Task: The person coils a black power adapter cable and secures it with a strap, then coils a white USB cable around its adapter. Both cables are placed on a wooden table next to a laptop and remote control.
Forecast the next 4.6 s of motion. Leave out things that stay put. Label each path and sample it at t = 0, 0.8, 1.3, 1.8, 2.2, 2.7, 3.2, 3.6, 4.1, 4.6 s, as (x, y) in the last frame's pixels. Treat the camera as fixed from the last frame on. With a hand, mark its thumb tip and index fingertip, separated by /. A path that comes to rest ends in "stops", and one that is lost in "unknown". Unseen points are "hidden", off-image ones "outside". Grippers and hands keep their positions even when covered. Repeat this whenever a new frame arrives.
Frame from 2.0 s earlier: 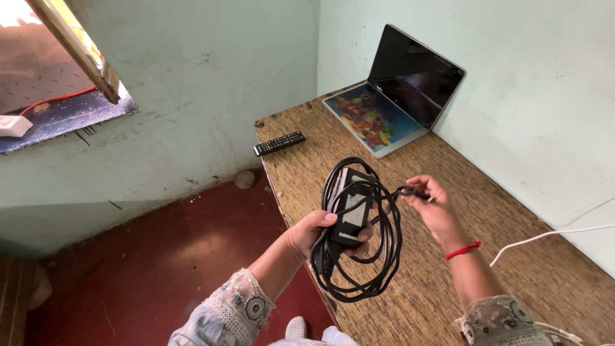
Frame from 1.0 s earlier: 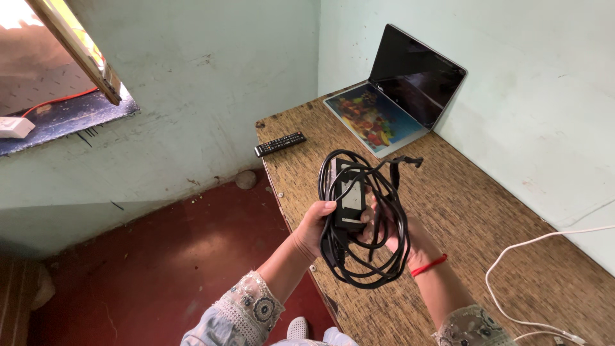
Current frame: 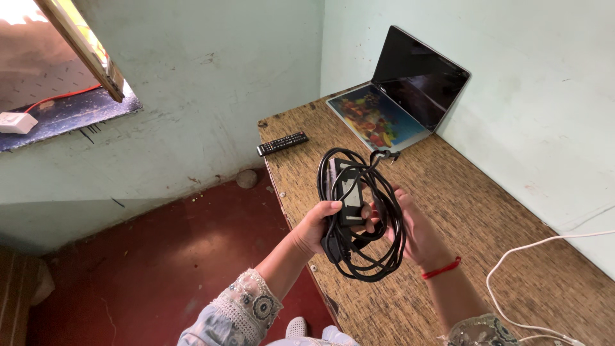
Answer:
black power adapter with coiled cable and strap: (358, 213) (359, 213) (364, 217) (366, 216) (360, 209) (358, 208) (360, 215) (385, 243) (357, 238) (352, 224)
left hand: (337, 202)/(364, 213) (347, 212)/(372, 216) (358, 233)/(379, 228) (357, 234)/(383, 215) (346, 216)/(372, 209) (344, 206)/(371, 208) (348, 220)/(369, 219) (365, 293)/(379, 247) (362, 263)/(374, 235) (340, 223)/(362, 225)
right hand: (396, 201)/(385, 191) (375, 215)/(387, 184) (380, 208)/(385, 184) (381, 207)/(377, 199) (386, 215)/(382, 185) (379, 202)/(391, 179) (406, 191)/(402, 192) (451, 177)/(435, 185) (438, 190)/(419, 192) (415, 213)/(418, 200)

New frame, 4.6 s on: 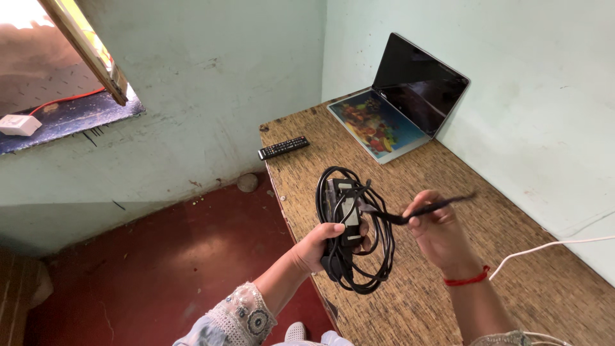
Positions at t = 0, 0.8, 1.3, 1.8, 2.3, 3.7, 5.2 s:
black power adapter with coiled cable and strap: (352, 228) (357, 228) (359, 229) (354, 217) (362, 231) (356, 277) (355, 293)
left hand: (341, 227)/(362, 229) (354, 232)/(368, 231) (360, 236)/(368, 229) (338, 210)/(360, 209) (360, 257)/(376, 223) (339, 318)/(363, 284) (350, 266)/(350, 263)
right hand: (415, 218)/(418, 205) (434, 217)/(436, 215) (428, 221)/(430, 222) (435, 228)/(437, 229) (402, 228)/(403, 218) (371, 258)/(376, 244) (366, 271)/(367, 257)

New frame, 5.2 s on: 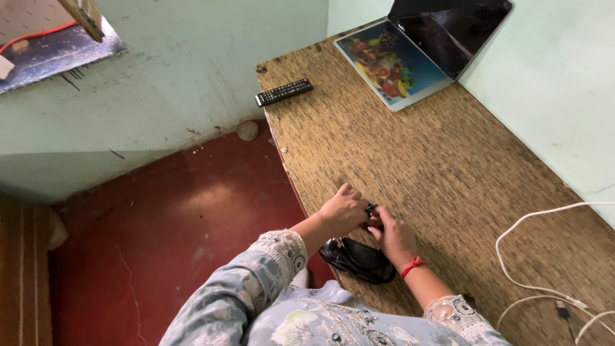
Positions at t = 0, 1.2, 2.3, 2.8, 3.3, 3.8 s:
black power adapter with coiled cable and strap: (359, 250) (357, 236) (355, 224) (352, 220) (356, 211) (361, 207)
left hand: (356, 223)/(355, 220) (385, 219)/(379, 217) (386, 208)/(389, 208) (386, 205)/(383, 201) (384, 200)/(382, 190) (388, 222)/(386, 207)
right hand: (372, 228)/(374, 214) (379, 210)/(386, 198) (409, 197)/(406, 196) (412, 201)/(409, 198) (425, 209)/(424, 207) (404, 220)/(403, 216)

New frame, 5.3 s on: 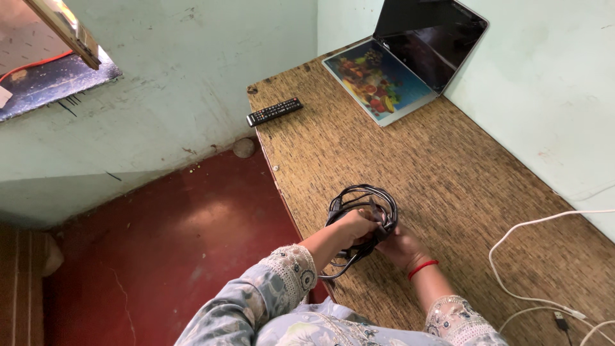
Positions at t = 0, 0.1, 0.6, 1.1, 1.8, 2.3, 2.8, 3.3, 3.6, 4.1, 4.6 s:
black power adapter with coiled cable and strap: (363, 219) (364, 219) (365, 221) (362, 217) (360, 214) (356, 212) (354, 204) (346, 194) (344, 191) (351, 189) (351, 189)
left hand: (382, 224)/(383, 224) (382, 225)/(382, 225) (383, 222)/(380, 220) (384, 220)/(384, 220) (381, 235)/(380, 209) (374, 237)/(364, 232) (373, 229)/(365, 227) (360, 206)/(354, 213) (349, 195)/(352, 204) (358, 207)/(358, 205) (358, 201)/(356, 203)
right hand: (387, 219)/(371, 215) (385, 218)/(370, 214) (392, 217)/(394, 214) (400, 231)/(404, 226) (404, 225)/(409, 222) (403, 211)/(409, 210) (376, 219)/(387, 205) (397, 231)/(391, 226) (406, 210)/(401, 201) (353, 197)/(365, 192) (364, 203)/(370, 202)

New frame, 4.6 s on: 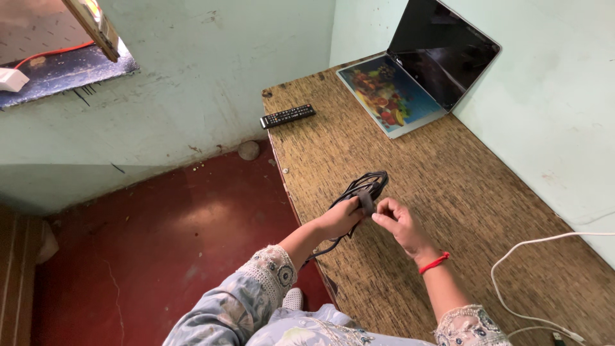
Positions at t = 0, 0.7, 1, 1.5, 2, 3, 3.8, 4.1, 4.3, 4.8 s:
black power adapter with coiled cable and strap: (359, 199) (356, 194) (361, 197) (353, 209) (364, 200) (363, 216) (367, 215) (368, 214) (364, 213) (364, 211)
left hand: (365, 212)/(362, 213) (363, 202)/(362, 185) (367, 207)/(354, 177) (376, 221)/(360, 181) (376, 212)/(373, 192) (379, 246)/(379, 239) (379, 237)/(377, 231) (377, 232)/(373, 219) (379, 238)/(373, 222) (379, 237)/(371, 220)
right hand: (372, 214)/(377, 213) (409, 235)/(417, 211) (393, 196)/(394, 184) (367, 203)/(365, 195) (412, 232)/(410, 217) (376, 216)/(380, 219) (388, 230)/(382, 221) (391, 228)/(377, 216) (388, 232)/(380, 215) (379, 212)/(387, 205)

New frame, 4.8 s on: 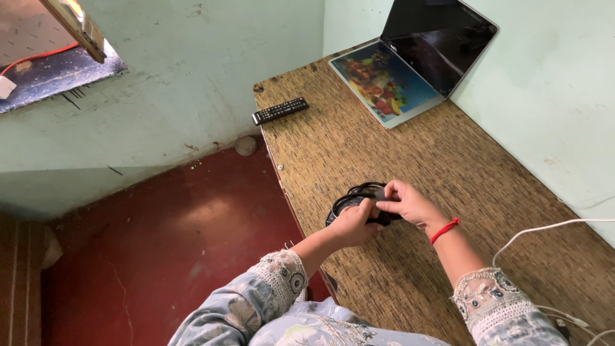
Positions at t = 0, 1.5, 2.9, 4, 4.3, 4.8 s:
black power adapter with coiled cable and strap: (363, 205) (377, 210) (381, 206) (386, 211) stops
left hand: (380, 231)/(371, 214) (375, 219)/(381, 216) (381, 215)/(386, 202) (389, 231)/(380, 214) (389, 228)/(381, 210) (390, 231)/(385, 205)
right hand: (379, 205)/(387, 198) (384, 215)/(383, 205) (401, 233)/(399, 212) (410, 219)/(393, 205) (411, 214)/(396, 206) (392, 210)/(392, 214)

